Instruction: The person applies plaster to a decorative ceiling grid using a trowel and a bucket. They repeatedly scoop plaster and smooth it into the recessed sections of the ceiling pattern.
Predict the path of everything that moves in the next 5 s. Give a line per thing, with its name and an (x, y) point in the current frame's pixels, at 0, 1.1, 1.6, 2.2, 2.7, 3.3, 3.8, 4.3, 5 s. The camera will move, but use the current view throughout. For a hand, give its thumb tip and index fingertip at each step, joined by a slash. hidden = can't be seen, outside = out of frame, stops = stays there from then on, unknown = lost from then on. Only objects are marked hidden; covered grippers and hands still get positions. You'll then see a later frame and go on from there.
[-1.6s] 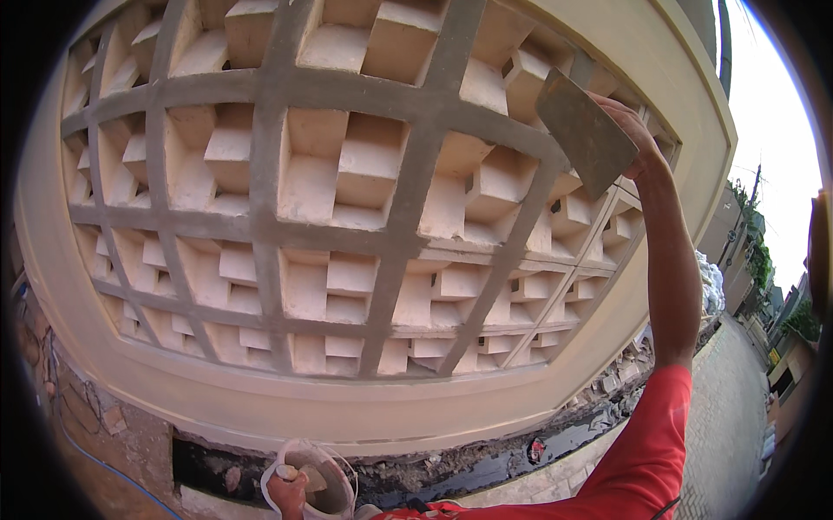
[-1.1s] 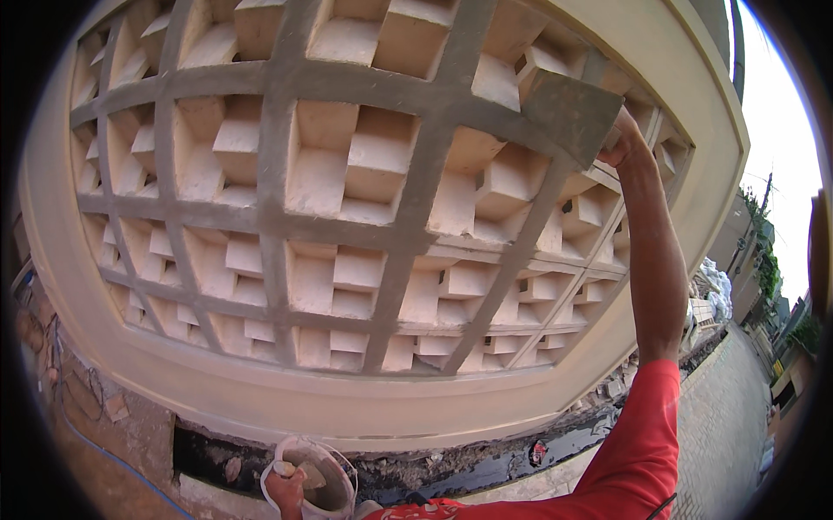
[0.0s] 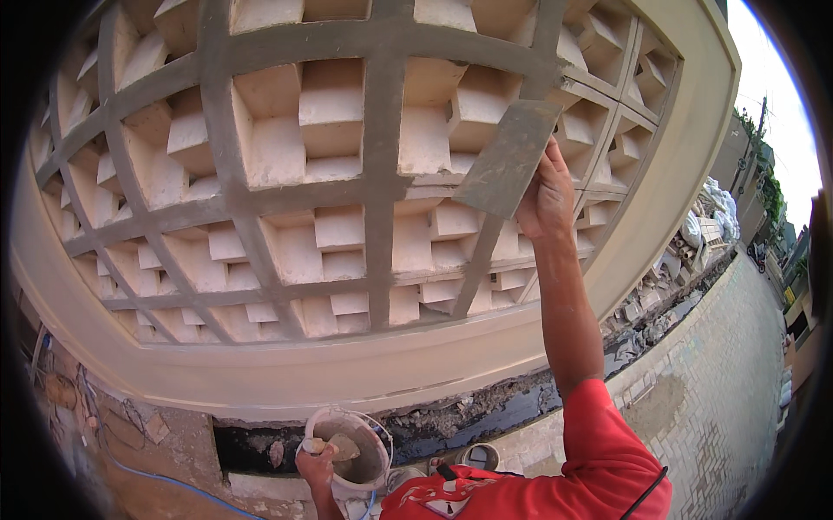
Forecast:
rectangular plastering float: (508, 159) (488, 225) (487, 413) (503, 481) (479, 462) (491, 457) (424, 249) (369, 82) (320, 93)
white plaster bucket: (349, 448) (332, 465) (349, 468) (370, 481) (394, 476) (382, 487) (336, 486) (310, 463) (313, 449)
wooden-handled trowel: (331, 447) (313, 465) (334, 466) (355, 486) (379, 483) (368, 498) (320, 489) (291, 464) (295, 448)
left hand: (331, 447)/(321, 444) (314, 465)/(304, 462) (333, 465)/(324, 461) (346, 491)/(333, 485) (373, 493)/(357, 487) (363, 501)/(361, 498) (316, 493)/(312, 491) (279, 464)/(278, 463) (289, 449)/(279, 445)
right hand: (535, 146)/(530, 125) (513, 204)/(499, 183) (490, 406)/(483, 399) (510, 477)/(503, 477) (483, 464)/(484, 465) (492, 457)/(491, 452) (418, 273)/(445, 209) (367, 84)/(408, 46) (326, 91)/(359, 49)

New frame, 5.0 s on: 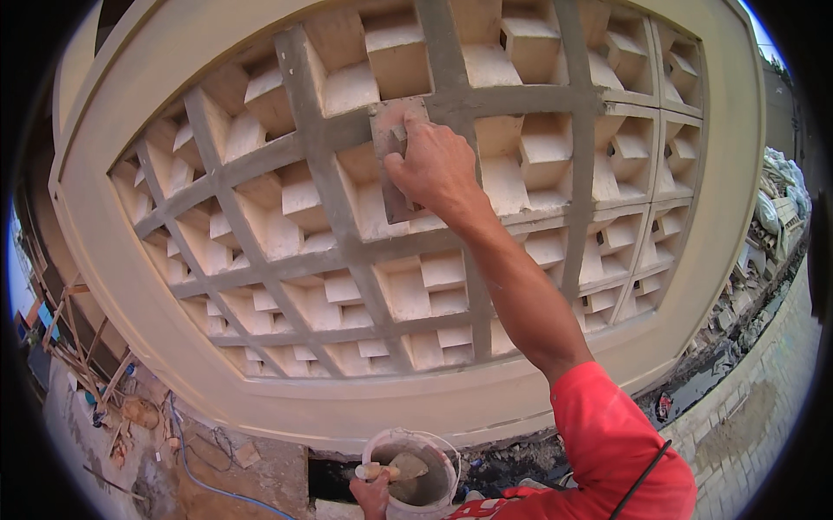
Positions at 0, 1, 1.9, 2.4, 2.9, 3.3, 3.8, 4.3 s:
rectangular plastering float: (405, 159) (459, 140) (428, 147) (427, 163) (462, 141) (471, 146) (437, 175) (438, 189)
white plaster bucket: (410, 472) (406, 470) (417, 459) (419, 462) (423, 456) (421, 456) stops
wooden-handled trowel: (392, 471) (388, 469) (399, 456) (402, 457) (404, 453) (402, 453) stops
left hand: (386, 472)/(376, 468) (382, 468)/(377, 466) (396, 455)/(387, 451) stops
right hand: (410, 157)/(428, 117) (451, 144)/(469, 109) (426, 147)/(438, 116) (435, 156)/(442, 127) (455, 144)/(468, 108) (458, 154)/(472, 128) (440, 177)/(454, 142) (443, 177)/(454, 139)

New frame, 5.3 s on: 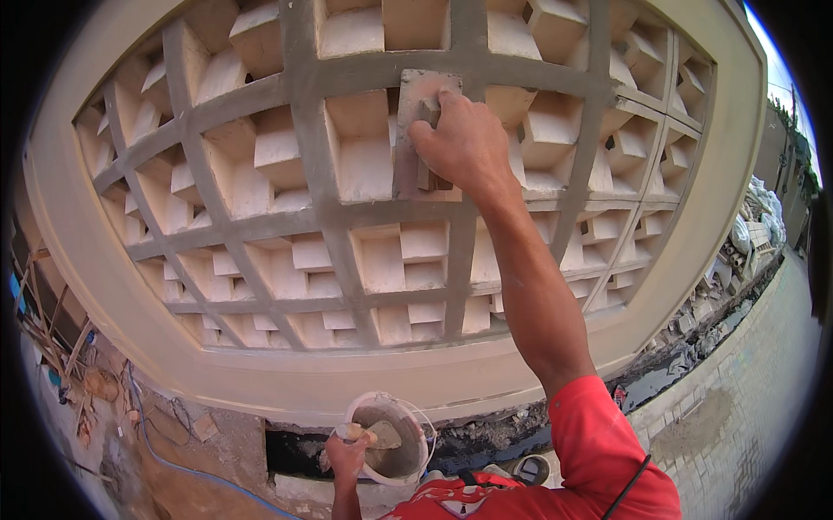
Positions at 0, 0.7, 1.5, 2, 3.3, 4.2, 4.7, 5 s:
rectangular plastering float: (428, 135) (436, 126) (461, 124) (438, 152) (459, 119) (483, 117) (505, 110) (441, 119)
right hand: (434, 123)/(450, 102) (439, 121)/(453, 90) (467, 123)/(474, 84) (450, 147)/(461, 101) (471, 123)/(486, 89) (484, 119)/(496, 86) (515, 108)/(526, 76) (455, 124)/(465, 92)

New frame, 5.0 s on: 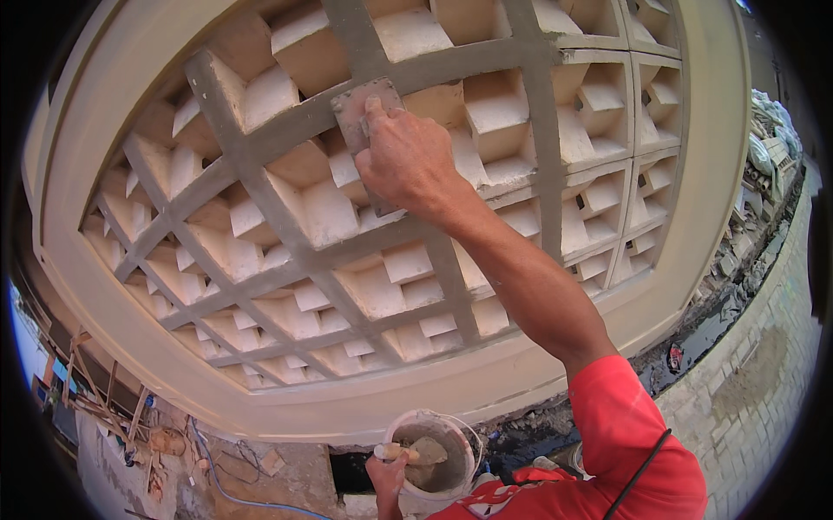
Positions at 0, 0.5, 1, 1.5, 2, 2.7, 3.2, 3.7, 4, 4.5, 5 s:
rectangular plastering float: (375, 146) (422, 119) (476, 97) (509, 85) (554, 72) (556, 65) (575, 116) (559, 265) (592, 383) (616, 437) (590, 461)
white plaster bucket: (429, 455) (427, 457) (424, 457) (430, 454) (438, 447) (457, 438) (469, 441) (470, 449) (471, 452) (482, 472) (517, 464)
wooden-handled trowel: (411, 454) (408, 458) (405, 458) (410, 453) (419, 447) (441, 439) (451, 442) (454, 447) (456, 453) (469, 474) (505, 474)
left hand: (408, 453)/(398, 447) (404, 458)/(394, 454) (401, 459)/(390, 453) (406, 454)/(396, 449) (415, 449)/(405, 445) (440, 441)/(428, 435) (451, 442)/(442, 438) (453, 449)/(444, 443) (453, 456)/(444, 449) (465, 475)/(456, 469) (501, 482)/(490, 476)
right hand: (386, 147)/(393, 108) (420, 116)/(448, 82) (467, 93)/(493, 64) (508, 77)/(528, 52) (559, 73)/(554, 33) (567, 68)/(555, 32) (584, 122)/(568, 79) (560, 279)/(558, 245) (595, 380)/(589, 359) (622, 430)/(616, 428) (595, 466)/(599, 465)

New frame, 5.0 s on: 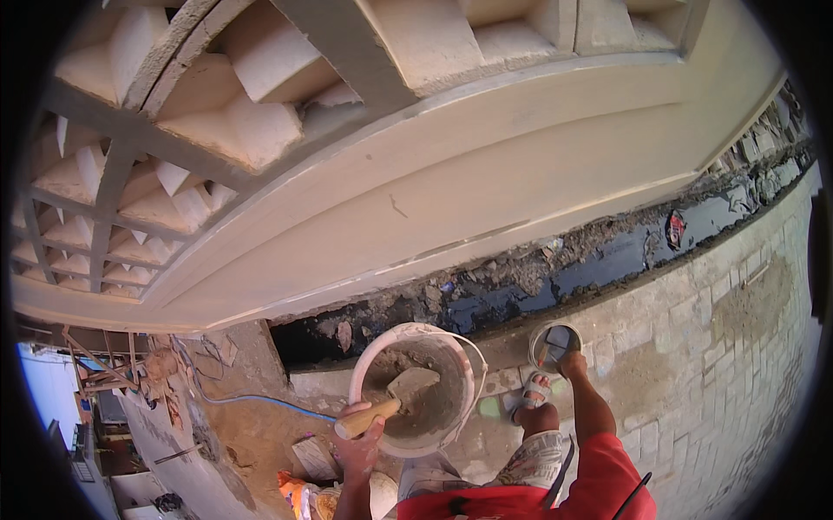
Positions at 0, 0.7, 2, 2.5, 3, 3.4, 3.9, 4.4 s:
white plaster bucket: (411, 389) (422, 366) (357, 326) (352, 322) (340, 320) (354, 310) (350, 317) (334, 328)
wooden-handled trowel: (389, 404) (404, 375) (340, 337) (335, 330) (323, 330) (334, 318) (330, 322) (315, 330)
left hand: (380, 420)/(365, 407) (401, 386)/(393, 374) (338, 344)/(331, 334) (321, 330)/(329, 329) (313, 328)/(319, 326) (324, 319)/(327, 317) (315, 321)/(319, 317) (307, 333)/(307, 327)

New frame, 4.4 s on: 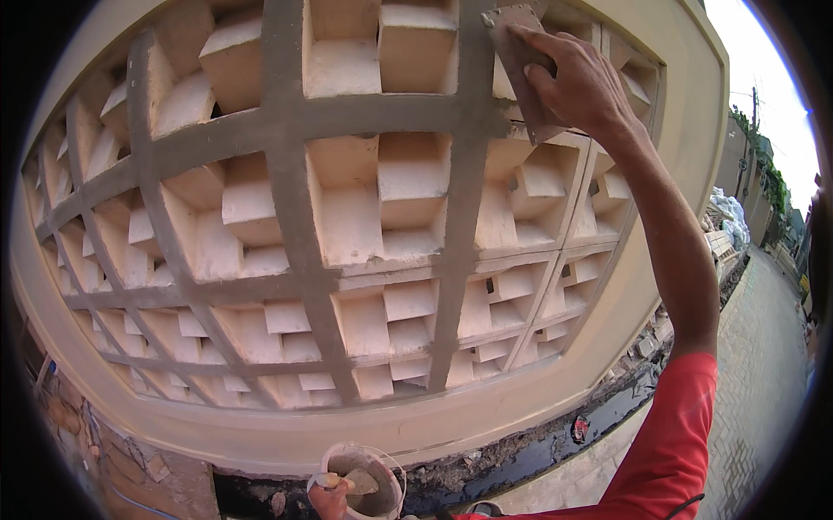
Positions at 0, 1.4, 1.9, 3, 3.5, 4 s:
rectangular plastering float: (531, 73) (465, 260) (477, 240) (457, 490) (402, 519) (429, 504)
white plaster bucket: (361, 482) (349, 488) (337, 498) (330, 508) (361, 501) (409, 504)
wooden-handled trowel: (346, 482) (330, 487) (322, 496) (314, 504) (341, 499) (379, 498)
left hand: (346, 482)/(334, 480) (327, 487)/(318, 481) (320, 496)/(310, 491) (318, 507)/(309, 499) (347, 507)/(340, 493) (384, 509)/(378, 496)
right hand: (542, 68)/(519, 31) (465, 271)/(466, 232) (472, 258)/(474, 218) (468, 489)/(461, 478) (409, 515)/(408, 504) (436, 498)/(432, 488)

